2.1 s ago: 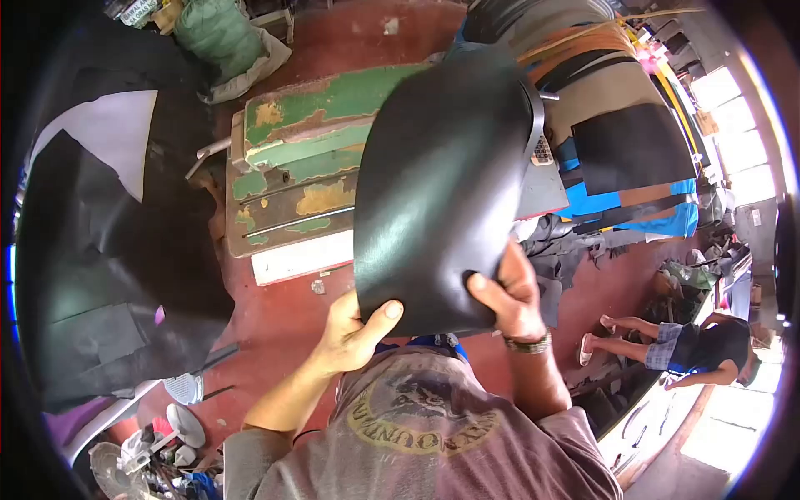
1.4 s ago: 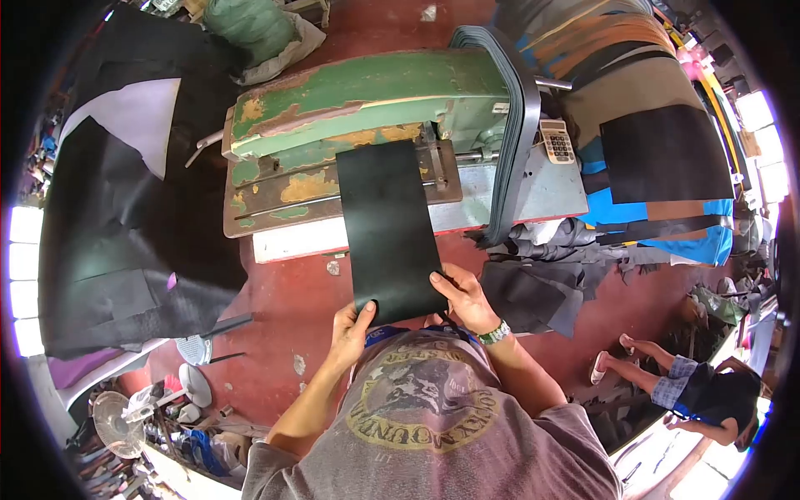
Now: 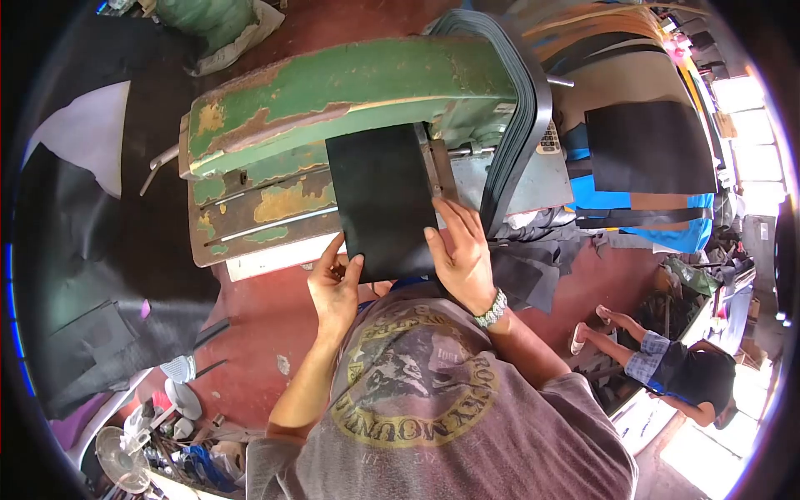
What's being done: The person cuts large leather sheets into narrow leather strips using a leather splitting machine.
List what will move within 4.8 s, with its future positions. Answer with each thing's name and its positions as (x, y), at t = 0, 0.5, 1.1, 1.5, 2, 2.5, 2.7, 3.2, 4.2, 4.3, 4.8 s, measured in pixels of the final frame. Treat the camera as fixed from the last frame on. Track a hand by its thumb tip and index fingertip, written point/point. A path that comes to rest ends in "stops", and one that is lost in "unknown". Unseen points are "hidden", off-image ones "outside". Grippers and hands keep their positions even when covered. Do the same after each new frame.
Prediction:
black leather sheet: (381, 203) (377, 197) (375, 193) (373, 184) (375, 179) stops
left hand: (361, 258)/(345, 235) (358, 252)/(340, 229) (355, 249)/(339, 226) (345, 238)/(332, 209) (372, 216)/(356, 179) stops
right hand: (432, 232)/(439, 200) (391, 202)/(412, 163) (386, 196)/(410, 159) (385, 191)/(410, 155) (387, 190)/(408, 154) stops

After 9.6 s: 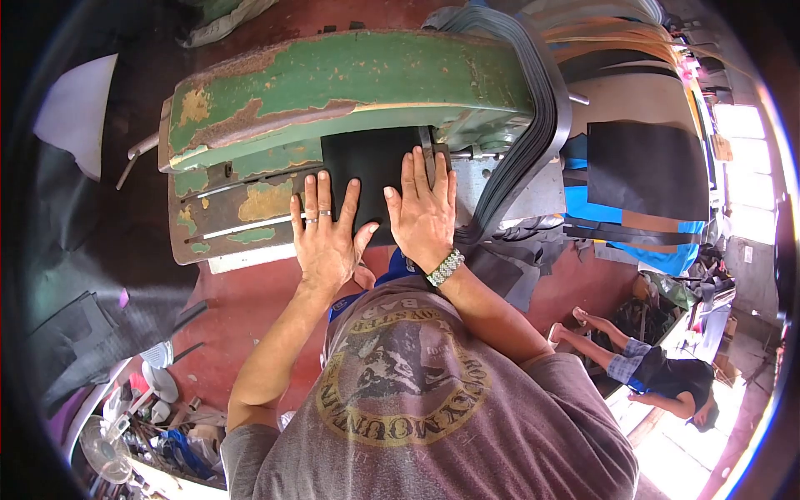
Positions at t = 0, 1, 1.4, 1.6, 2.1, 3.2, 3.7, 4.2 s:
black leather sheet: (371, 177) (372, 174) (372, 171) (373, 167) (372, 158) (368, 142) hidden hidden
bundle of black leather strips: hidden hidden hidden hidden hidden hidden (357, 16) (356, 82)
right hand: (389, 191)/(410, 155) (391, 190)/(412, 155) (391, 192)/(412, 159) (393, 210)/(413, 175) (388, 208)/(413, 171) (427, 163)/(439, 151) outside (360, 45)/(376, 49)

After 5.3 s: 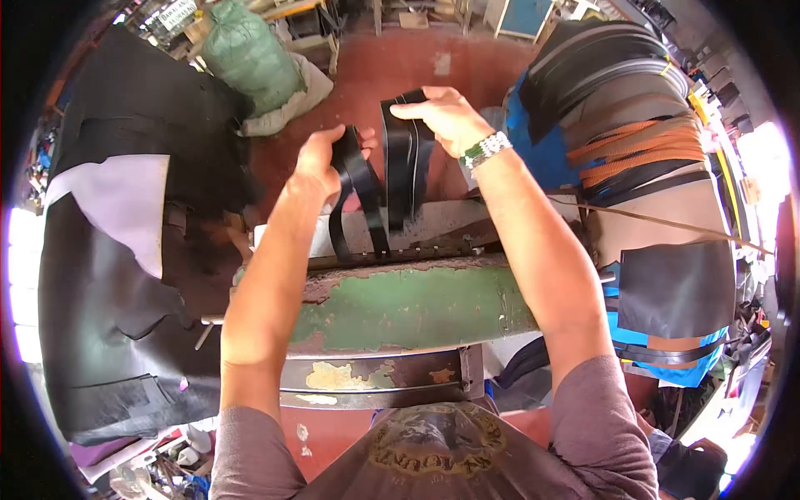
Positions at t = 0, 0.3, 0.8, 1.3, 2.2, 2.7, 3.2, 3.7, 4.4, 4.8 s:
bundle of black leather strips: (390, 162) (401, 165) (589, 481) (549, 434) (502, 371) (574, 256) (586, 178) (598, 150) (638, 150) (668, 238)
left hand: (342, 125)/(359, 130) (299, 107)/(374, 96) outside/(690, 332) (545, 432)/(580, 313) (454, 490)/(486, 413) (571, 380)/(618, 262) (537, 260)/(554, 193) (558, 201)/(552, 173) (467, 75)/(450, 81) (484, 163)/(473, 160)
right hand: (390, 111)/(396, 107) (358, 135)/(378, 100) outside/(721, 372) (623, 481)/(632, 433) (553, 447)/(617, 375) (621, 434)/(629, 361) (636, 299)/(624, 214) (637, 234)/(627, 192) (754, 353)/(753, 301) unknown

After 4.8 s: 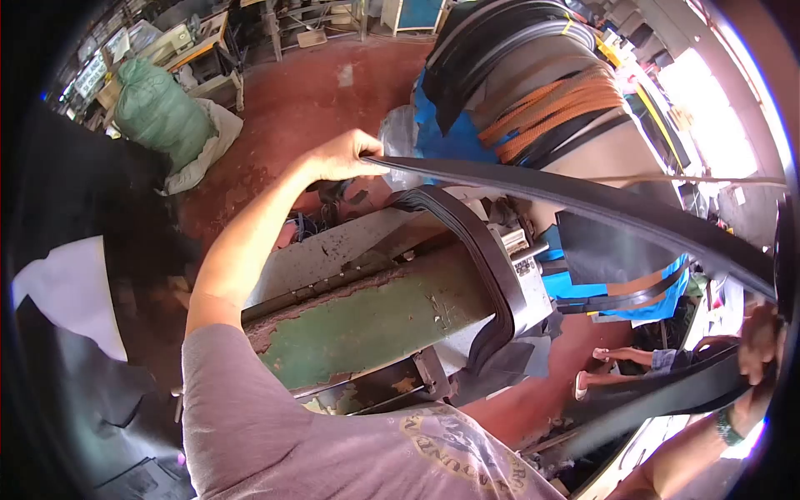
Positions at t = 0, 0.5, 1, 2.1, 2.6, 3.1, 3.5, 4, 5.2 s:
bundle of black leather strips: (588, 197) (532, 238) (524, 265) (500, 303) (492, 331) (458, 314) (454, 310) (419, 294) (517, 326)
left hand: (384, 174)/(372, 174) (343, 148)/(339, 155) (364, 130)/(347, 133) (378, 190)/(405, 181) (416, 215)/(455, 202) (467, 231)/(492, 227) (482, 284)/(517, 272) (499, 296)/(530, 284) (436, 491)/(430, 467)

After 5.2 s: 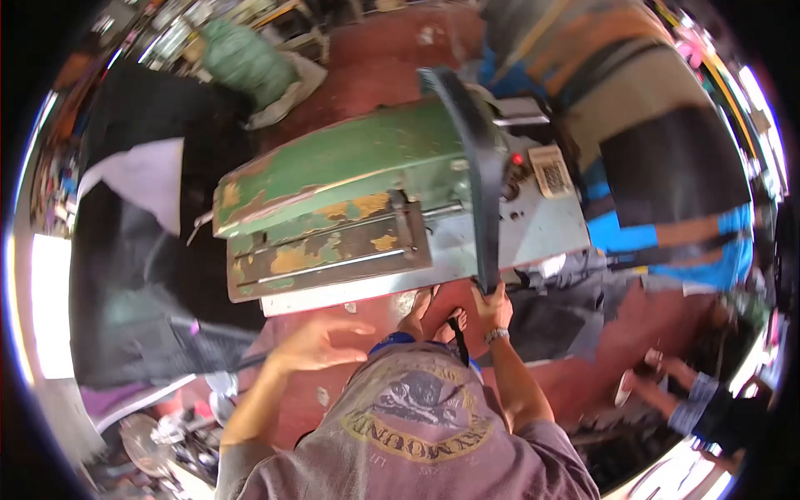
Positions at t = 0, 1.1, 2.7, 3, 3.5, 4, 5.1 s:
bundle of black leather strips: (479, 156) (262, 244) stops
long black leather sheet: hidden (129, 339) (89, 354) (80, 353) (75, 348) (104, 356) (302, 312)
left hand: (365, 363)/(371, 331) (146, 335)/(154, 356) (93, 341)/(96, 335) (99, 352)/(96, 342) (87, 383)/(83, 346) (71, 368)/(72, 361) (286, 344)/(296, 314)
right hand: (475, 288)/(496, 282) (403, 350)/(416, 343) (79, 319)/(85, 316) (72, 345)/(78, 338) (39, 271)/(42, 242) (356, 353)/(374, 338) (316, 343)/(324, 303)

